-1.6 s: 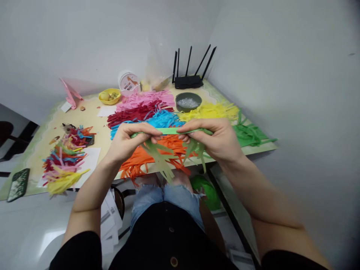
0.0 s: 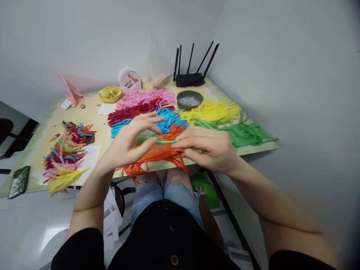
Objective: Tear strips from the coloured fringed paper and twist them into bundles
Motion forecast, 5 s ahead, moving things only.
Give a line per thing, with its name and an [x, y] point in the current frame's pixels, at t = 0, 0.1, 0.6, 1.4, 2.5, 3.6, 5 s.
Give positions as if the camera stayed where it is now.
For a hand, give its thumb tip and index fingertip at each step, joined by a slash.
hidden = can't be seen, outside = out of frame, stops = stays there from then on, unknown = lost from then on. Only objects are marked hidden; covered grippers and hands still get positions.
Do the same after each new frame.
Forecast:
green fringed paper tassel: [166, 142] [169, 145] [184, 151] [170, 151] [173, 127] [160, 109] [146, 163]
left hand: [159, 143]/[160, 143] [166, 146]/[167, 147] [168, 145]/[172, 139] [157, 146]/[160, 150] [162, 133]/[160, 140] [164, 119]/[164, 121] [159, 150]/[158, 151]
right hand: [183, 147]/[172, 153] [182, 150]/[172, 156] [173, 148]/[174, 154] [167, 149]/[160, 146] [186, 96]/[190, 94] [166, 121]/[163, 122] [156, 147]/[157, 148]

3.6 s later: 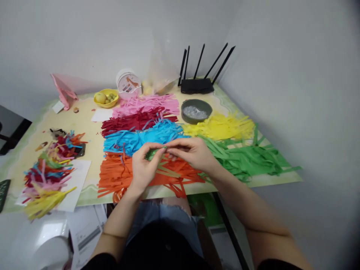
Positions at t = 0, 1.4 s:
green fringed paper tassel: [156, 154] outside
left hand: [164, 149]/[163, 149] [154, 201]/[153, 193]
right hand: [166, 152]/[162, 149] [150, 198]/[152, 194]

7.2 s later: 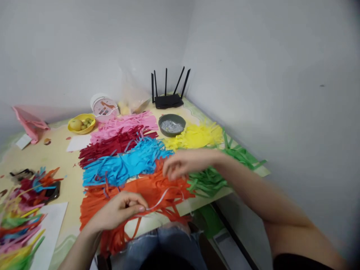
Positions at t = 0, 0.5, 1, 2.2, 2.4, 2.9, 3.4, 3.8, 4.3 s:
thin white ribbon: [157, 202] [156, 184] [153, 175] [137, 233] [137, 236] [141, 236] [135, 238] outside outside
left hand: [149, 206]/[145, 215] [147, 179]/[141, 194] [146, 171]/[142, 183] [139, 243]/[134, 241] [140, 251]/[134, 245] [146, 251]/[138, 244] [135, 246]/[134, 234] outside/[131, 264] [34, 264]/[33, 241]
right hand: [167, 171]/[164, 170] [168, 128]/[170, 127] [169, 122]/[169, 123] [143, 232]/[142, 229] [142, 236]/[139, 227] [147, 237]/[142, 226] [143, 254]/[143, 248] outside outside

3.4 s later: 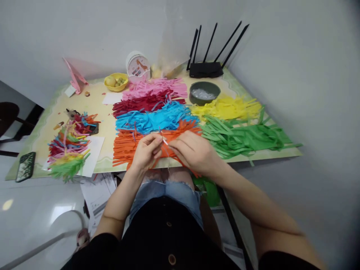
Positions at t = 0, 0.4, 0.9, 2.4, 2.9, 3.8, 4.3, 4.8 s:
multicoloured bundle of paper tassels: [69, 151] [69, 151] [69, 151] [68, 151] [65, 153] [61, 163] [22, 179] [77, 151]
thin white ribbon: [165, 141] [153, 173] [144, 180] [143, 179] [122, 180] hidden hidden hidden
left hand: [167, 139]/[161, 144] [150, 163]/[153, 167] [83, 166]/[81, 153] [72, 156]/[73, 149] [56, 155]/[56, 154] [51, 163]/[53, 162] outside [37, 148]/[38, 145]
right hand: [170, 147]/[169, 149] [149, 161]/[149, 163] [145, 164]/[148, 166] [141, 165]/[146, 168] [102, 171]/[111, 171] [76, 168]/[77, 162] [75, 160]/[78, 154] [97, 145]/[94, 143]

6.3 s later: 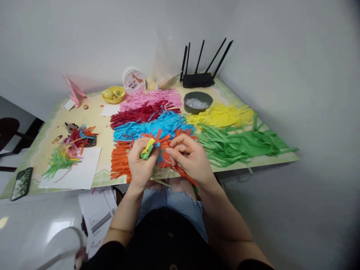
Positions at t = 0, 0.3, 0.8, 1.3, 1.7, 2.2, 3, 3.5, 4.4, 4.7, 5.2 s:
multicoloured bundle of paper tassels: [153, 152] [153, 152] [159, 154] [158, 160] [155, 155] [154, 157] [152, 160] [154, 166] [151, 161] [150, 157] [149, 155]
thin white ribbon: [165, 162] [166, 161] [170, 149] [174, 137] hidden hidden [171, 159] [169, 163] [171, 134] [157, 149] [156, 149]
left hand: [159, 146]/[158, 148] [157, 146]/[156, 147] [162, 153]/[166, 151] [161, 145]/[158, 143] [157, 140]/[152, 141] [160, 146]/[157, 131] [152, 140]/[149, 140] [153, 144]/[152, 140] [158, 141]/[158, 139] [153, 136]/[146, 135] [151, 136]/[146, 135]
right hand: [165, 149]/[172, 150] [164, 149]/[172, 151] [167, 143]/[165, 140] [190, 125]/[189, 128] [153, 140]/[152, 140] [155, 144]/[154, 143] [163, 140]/[158, 140] [159, 146]/[163, 140] [183, 118]/[183, 121] [155, 135]/[156, 138] [155, 134]/[156, 139]

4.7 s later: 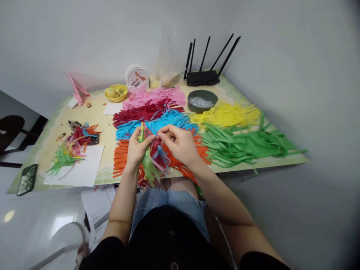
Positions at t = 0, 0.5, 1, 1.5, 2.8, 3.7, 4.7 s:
thin white ribbon: [160, 149] [160, 148] [162, 154] [175, 135] hidden [170, 132] [167, 124]
left hand: [156, 135]/[150, 134] [155, 135]/[149, 133] [160, 140]/[156, 141] [151, 133]/[151, 133] [151, 135]/[147, 133] [140, 138]/[139, 135] [169, 139]/[161, 140]
right hand: [159, 134]/[160, 138] [159, 133]/[160, 138] [156, 133]/[157, 130] [195, 107]/[197, 109] [159, 135]/[159, 137] [166, 116]/[168, 117] [167, 111]/[171, 111]

